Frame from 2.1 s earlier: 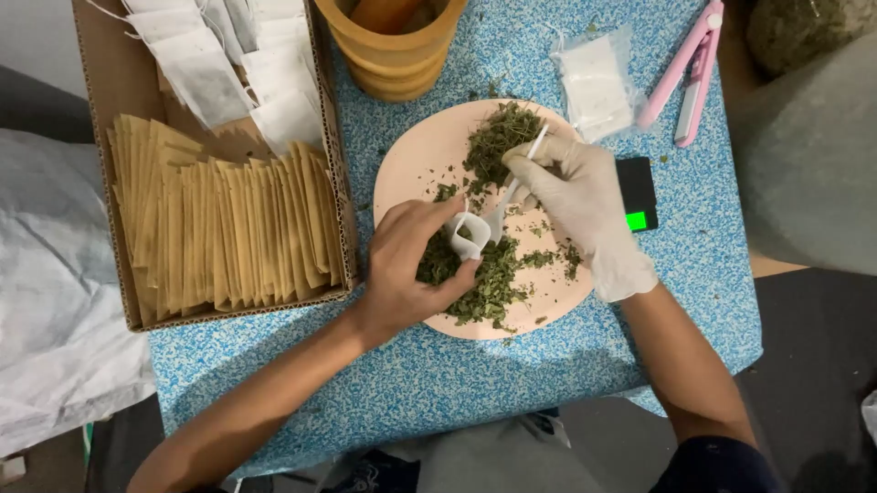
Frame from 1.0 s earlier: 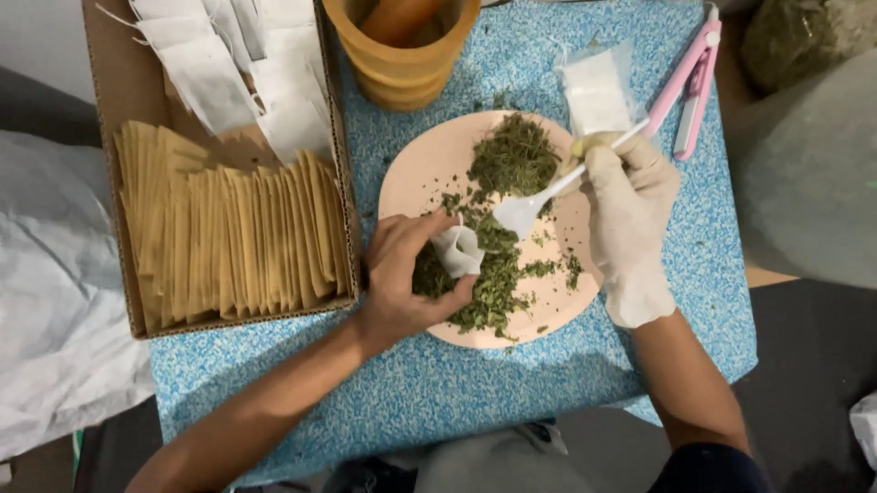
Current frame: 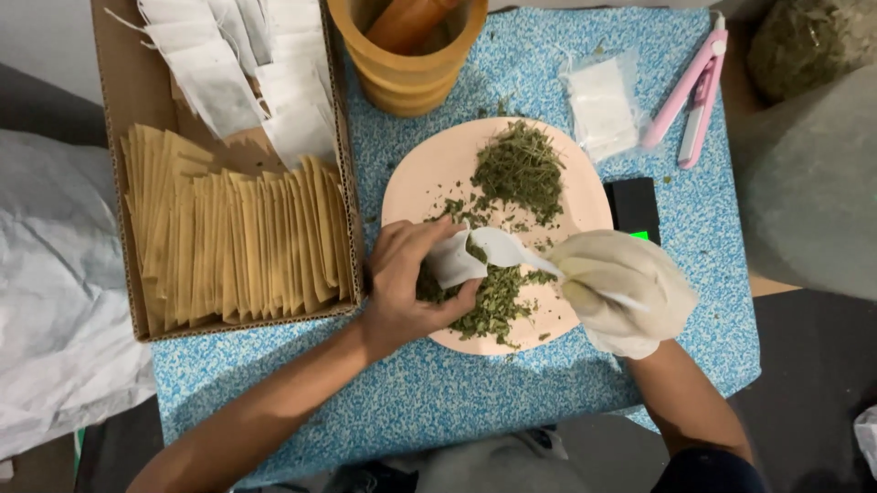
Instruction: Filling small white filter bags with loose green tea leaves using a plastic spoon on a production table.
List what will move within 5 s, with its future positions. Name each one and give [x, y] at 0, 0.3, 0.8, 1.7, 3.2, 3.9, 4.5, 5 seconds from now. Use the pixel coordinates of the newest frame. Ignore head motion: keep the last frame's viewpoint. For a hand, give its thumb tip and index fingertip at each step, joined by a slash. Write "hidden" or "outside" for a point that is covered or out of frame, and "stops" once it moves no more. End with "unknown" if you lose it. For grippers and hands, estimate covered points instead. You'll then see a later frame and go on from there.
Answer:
white plastic spoon: [529, 259] [526, 263] [631, 218] [510, 281] stops
small white filter bag: [456, 259] [455, 260] [459, 275] [606, 287] [585, 153] [567, 181] [586, 161] [576, 178]
left hand: [474, 277]/[445, 217] [472, 276]/[446, 221] [443, 254]/[462, 209] [565, 279]/[719, 117] [557, 124]/[571, 108] [560, 142]/[558, 149] [587, 167]/[590, 127] [584, 184]/[562, 197]
right hand: [561, 277]/[566, 274] [561, 295]/[561, 285] [721, 198]/[682, 218] [621, 386]/[660, 281] [626, 145]/[672, 92] [589, 145]/[593, 127] [612, 127]/[609, 123] [598, 136]/[609, 121]

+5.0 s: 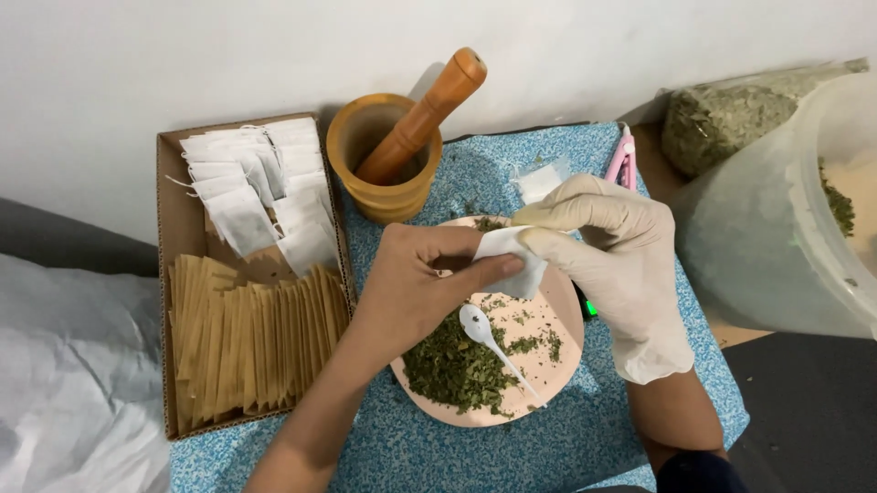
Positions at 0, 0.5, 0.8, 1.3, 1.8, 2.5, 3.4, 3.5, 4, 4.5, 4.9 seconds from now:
small white filter bag: [511, 262] [515, 260] [519, 256] [500, 217] [517, 229] [603, 239] [589, 262] [591, 262] [585, 264] stops
left hand: [516, 266]/[505, 276] [531, 296]/[537, 269] [531, 296]/[539, 255] [501, 249]/[511, 219] [502, 252]/[518, 232] [597, 231]/[592, 216] [578, 249]/[581, 240] [579, 251]/[581, 241] [568, 251]/[569, 239] [573, 241]/[568, 234] [565, 244]/[556, 247]
right hand: [520, 233]/[525, 223] [527, 230]/[537, 233] [536, 229]/[547, 229] [500, 260]/[499, 216] [521, 251]/[504, 214] [617, 242]/[615, 226] [600, 263]/[603, 243] [602, 260]/[605, 243] [610, 251]/[610, 248] [614, 248]/[612, 250] [616, 242]/[615, 246]

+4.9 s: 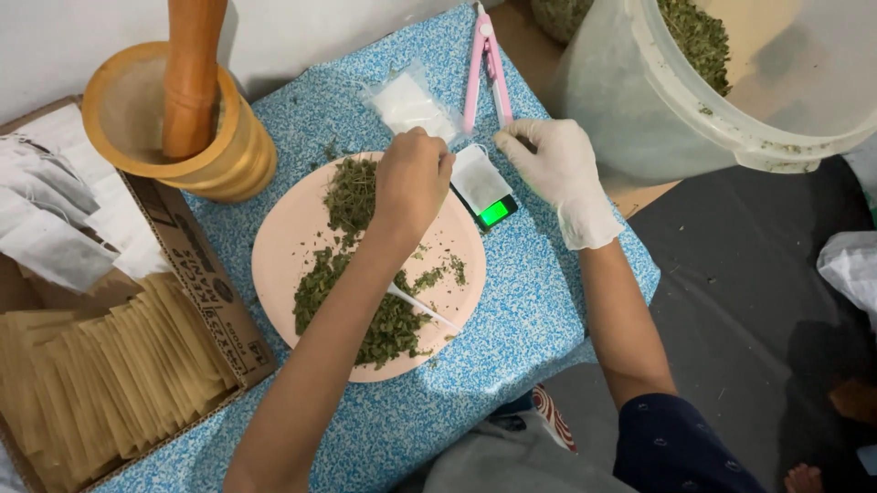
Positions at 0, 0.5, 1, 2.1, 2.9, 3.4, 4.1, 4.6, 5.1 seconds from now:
small white filter bag: [478, 178] [478, 178] [478, 178] [126, 264] [40, 269] [64, 258] [47, 249] [51, 263] [64, 279]
left hand: [447, 159]/[440, 165] [450, 165]/[440, 173] [448, 163]/[438, 170] [70, 254]/[90, 197] outside/[14, 266] [14, 249]/[40, 227] [4, 221]/[21, 222] [2, 247]/[24, 255] outside/[4, 230]
right hand: [498, 141]/[500, 145] [496, 145]/[501, 146] [487, 150]/[500, 156] [160, 247]/[172, 234] [48, 244]/[63, 239] [82, 226]/[51, 209] [35, 249]/[22, 191] [47, 236]/[4, 212] [17, 225]/[12, 224]

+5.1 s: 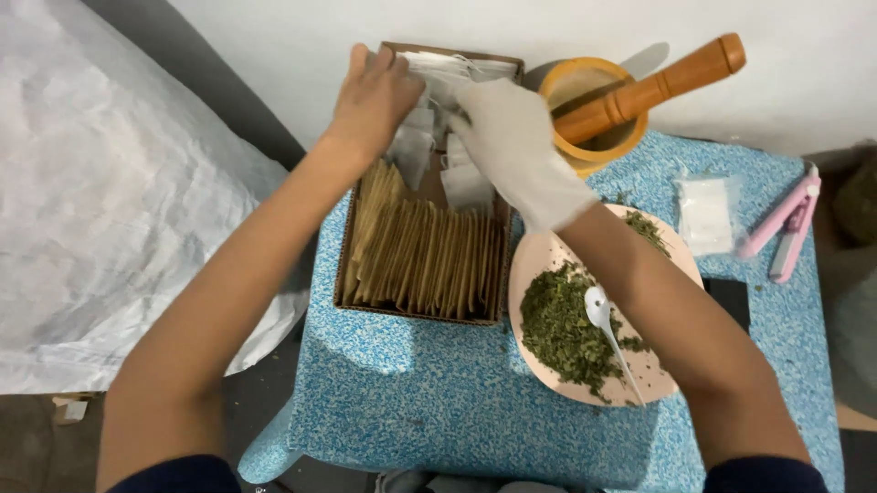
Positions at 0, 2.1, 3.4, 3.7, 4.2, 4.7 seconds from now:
left hand: [372, 109]/[402, 103] [565, 120]/[565, 97] [698, 158]/[698, 168] [679, 157]/[699, 184] [695, 197]/[700, 180] [683, 178]/[692, 180]
right hand: [463, 115]/[452, 111] outside [720, 243]/[742, 224] [723, 246]/[737, 223] [718, 246]/[730, 225] [719, 246]/[733, 229]

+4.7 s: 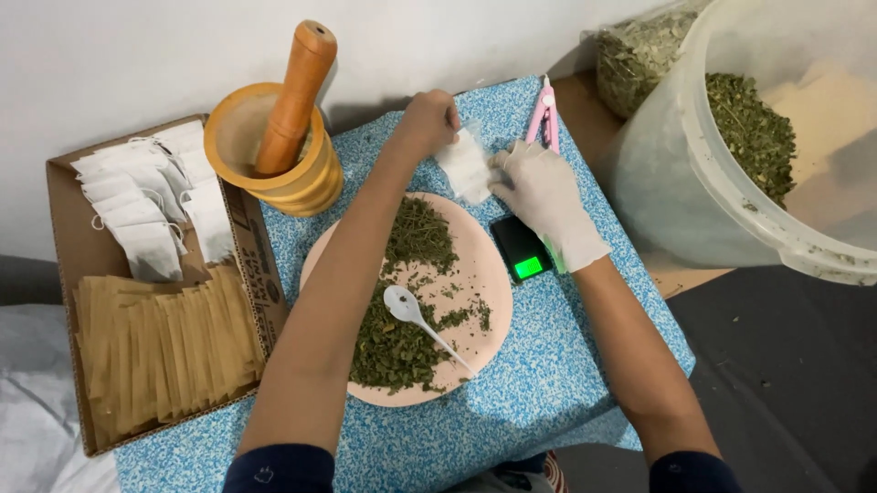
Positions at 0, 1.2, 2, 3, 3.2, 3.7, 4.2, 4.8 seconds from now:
small white filter bag: [460, 157] [479, 141] [344, 252] [307, 291] [321, 285] [333, 278] [337, 275] [330, 284]
left hand: [452, 136]/[454, 135] [460, 103]/[456, 133] [334, 287]/[340, 278] [331, 298]/[324, 315] [340, 304]/[328, 303] [331, 309]/[331, 303] stops
right hand: [492, 186]/[494, 166] [482, 174]/[499, 167] [355, 283]/[352, 280] [346, 308]/[349, 297] [346, 306]/[354, 290] [348, 308]/[346, 297] [333, 311]/[334, 293] [351, 301]/[345, 297]

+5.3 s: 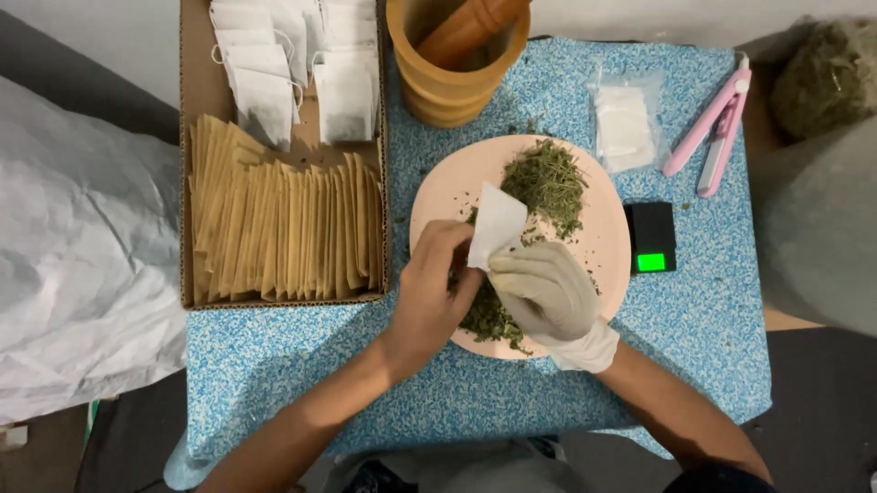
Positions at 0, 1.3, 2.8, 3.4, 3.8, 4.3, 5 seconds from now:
small white filter bag: [496, 226] [489, 270] [473, 253] [474, 247] [483, 243] [483, 240] [474, 257]
left hand: [478, 251]/[483, 232] [497, 267]/[464, 284] [472, 267]/[456, 292] [467, 263]/[438, 301] [456, 276]/[449, 300] [472, 269]/[466, 256] [469, 261]/[473, 254]
right hand: [493, 277]/[493, 277] [498, 233]/[475, 231] [479, 258]/[439, 269] [483, 281]/[459, 281] [494, 283]/[479, 290] [513, 242]/[504, 231] [489, 262]/[474, 259]

